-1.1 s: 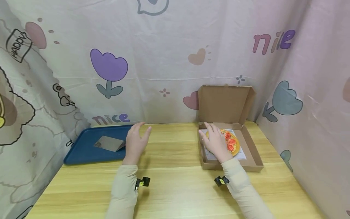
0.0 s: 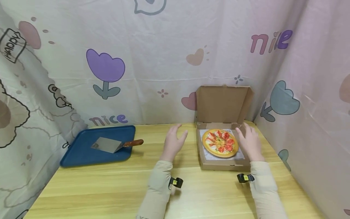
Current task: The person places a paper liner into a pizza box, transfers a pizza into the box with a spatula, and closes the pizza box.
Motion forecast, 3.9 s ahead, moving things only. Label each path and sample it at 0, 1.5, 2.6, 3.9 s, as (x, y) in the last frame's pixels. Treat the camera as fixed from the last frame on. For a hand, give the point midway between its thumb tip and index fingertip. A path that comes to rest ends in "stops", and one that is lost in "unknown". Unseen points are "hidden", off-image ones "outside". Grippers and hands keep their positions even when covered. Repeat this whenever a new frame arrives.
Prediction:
cardboard pizza box: (225, 129) (225, 129) (217, 130) (199, 131)
left hand: (181, 128) (196, 148) (187, 150) (169, 151)
right hand: (240, 126) (251, 146) (241, 147) (223, 147)

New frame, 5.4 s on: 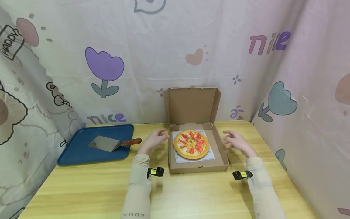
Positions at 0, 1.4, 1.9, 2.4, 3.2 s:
cardboard pizza box: (195, 131) (195, 131) (194, 130) (195, 130) (194, 123)
left hand: (163, 133) (163, 97) (164, 98) (164, 94) (163, 89)
right hand: (221, 135) (217, 94) (213, 95) (216, 95) (217, 90)

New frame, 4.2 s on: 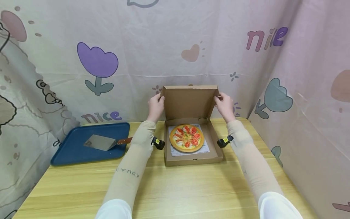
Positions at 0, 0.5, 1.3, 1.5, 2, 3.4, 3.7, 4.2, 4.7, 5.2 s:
cardboard pizza box: (191, 125) (192, 126) (192, 128) (192, 128) (192, 130) (193, 139) stops
left hand: (160, 94) (161, 97) (162, 97) (162, 99) (163, 103) (162, 121) (163, 125) (163, 134) (164, 139) (164, 143)
right hand: (213, 97) (211, 97) (214, 97) (214, 98) (215, 105) (216, 123) (216, 127) (214, 134) (214, 139) (213, 143)

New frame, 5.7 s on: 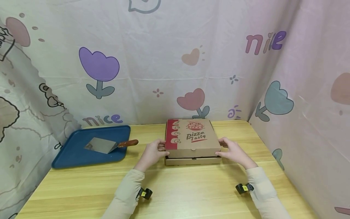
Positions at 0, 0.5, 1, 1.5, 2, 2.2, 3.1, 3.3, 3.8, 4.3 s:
left hand: (164, 149) (164, 149) (163, 146) (159, 149) (160, 151) (161, 153) (161, 155) stops

